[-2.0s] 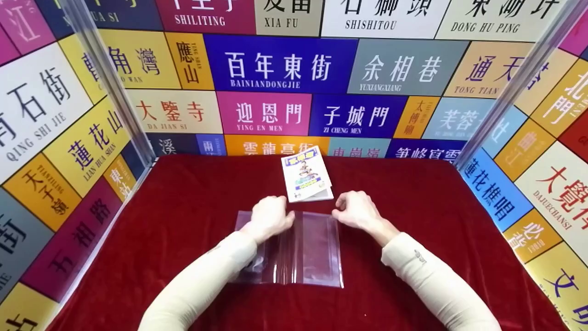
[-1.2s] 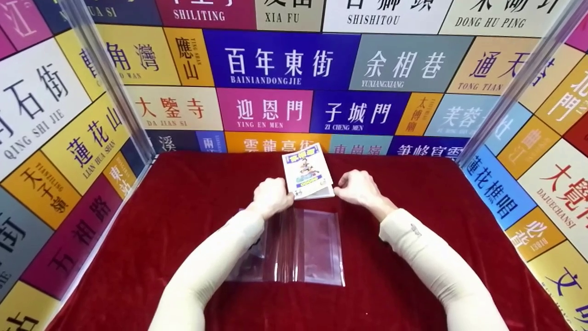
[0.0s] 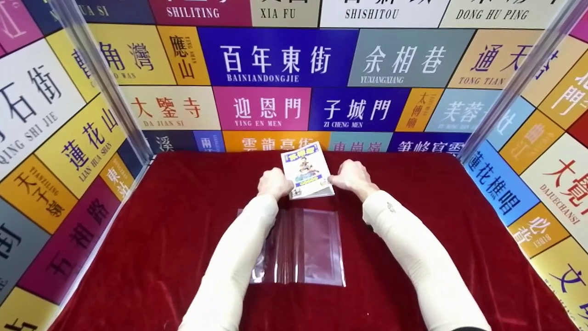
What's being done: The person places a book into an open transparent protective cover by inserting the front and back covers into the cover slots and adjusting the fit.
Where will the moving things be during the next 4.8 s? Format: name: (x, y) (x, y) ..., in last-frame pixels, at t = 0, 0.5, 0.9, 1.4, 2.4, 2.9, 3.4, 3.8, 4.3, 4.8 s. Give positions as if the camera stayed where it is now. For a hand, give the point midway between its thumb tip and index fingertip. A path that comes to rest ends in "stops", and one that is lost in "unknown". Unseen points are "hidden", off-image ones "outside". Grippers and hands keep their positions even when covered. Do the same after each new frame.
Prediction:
left hand: (291, 179) (295, 178) (298, 177) (300, 174) (301, 170) (300, 167) (300, 170) (296, 172) (297, 182) (297, 188)
right hand: (340, 175) (336, 179) (334, 181) (333, 181) (331, 179) (329, 176) (331, 172) (329, 174) (334, 181) (334, 185)

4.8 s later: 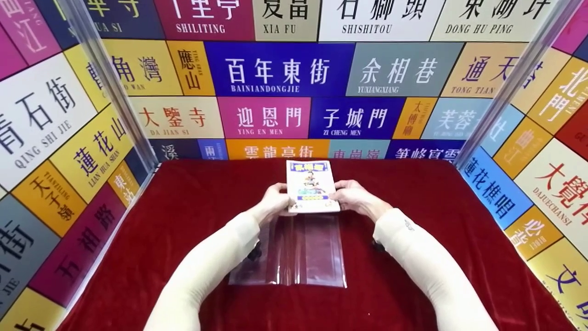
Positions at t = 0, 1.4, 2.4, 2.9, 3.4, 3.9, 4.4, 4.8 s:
small illustrated paperback book: (311, 187) (313, 205) (315, 226) (316, 239) (316, 247) stops
left hand: (298, 193) (301, 213) (299, 231) (299, 242) (298, 251) (298, 250) stops
right hand: (334, 190) (336, 208) (340, 226) (342, 238) (343, 245) stops

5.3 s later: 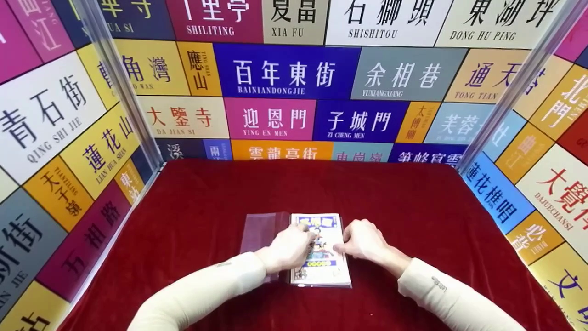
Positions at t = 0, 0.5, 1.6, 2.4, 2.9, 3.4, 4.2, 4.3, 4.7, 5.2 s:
left hand: (314, 241) (320, 245) (325, 221) (312, 219) (304, 225) (296, 223) (278, 232) (278, 231) (277, 239) (275, 235)
right hand: (345, 243) (341, 234) (323, 218) (307, 217) (298, 227) (295, 229) (293, 232) stops

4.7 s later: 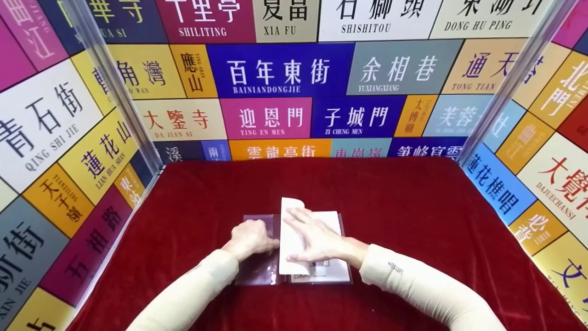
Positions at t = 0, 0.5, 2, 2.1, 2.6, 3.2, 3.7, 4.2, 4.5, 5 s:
right hand: (292, 232) (292, 233) (284, 241) (284, 242) (283, 243) (280, 243) (279, 245) (278, 243) (288, 238) (291, 240)

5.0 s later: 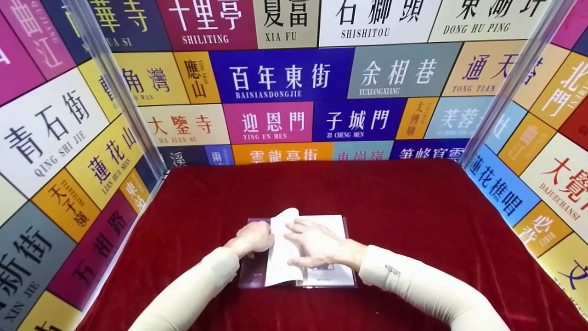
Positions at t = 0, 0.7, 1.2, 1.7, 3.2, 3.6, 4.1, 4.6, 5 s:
left hand: (273, 236) (274, 236) (275, 235) (275, 235) (293, 233) (306, 239) (314, 240) (320, 238) (323, 241)
right hand: (294, 243) (289, 248) (286, 248) (297, 256) (309, 242) (326, 236) (338, 232) (346, 230) (349, 232)

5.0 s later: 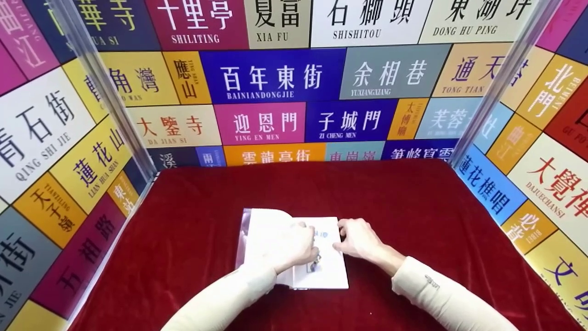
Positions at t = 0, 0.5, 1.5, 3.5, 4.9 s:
small illustrated paperback book: (295, 251) (294, 251) (295, 250) (285, 251) (279, 249)
left hand: (316, 243) (313, 250) (311, 250) (318, 216) (299, 215)
right hand: (342, 233) (344, 241) (342, 235) (321, 216) (304, 216)

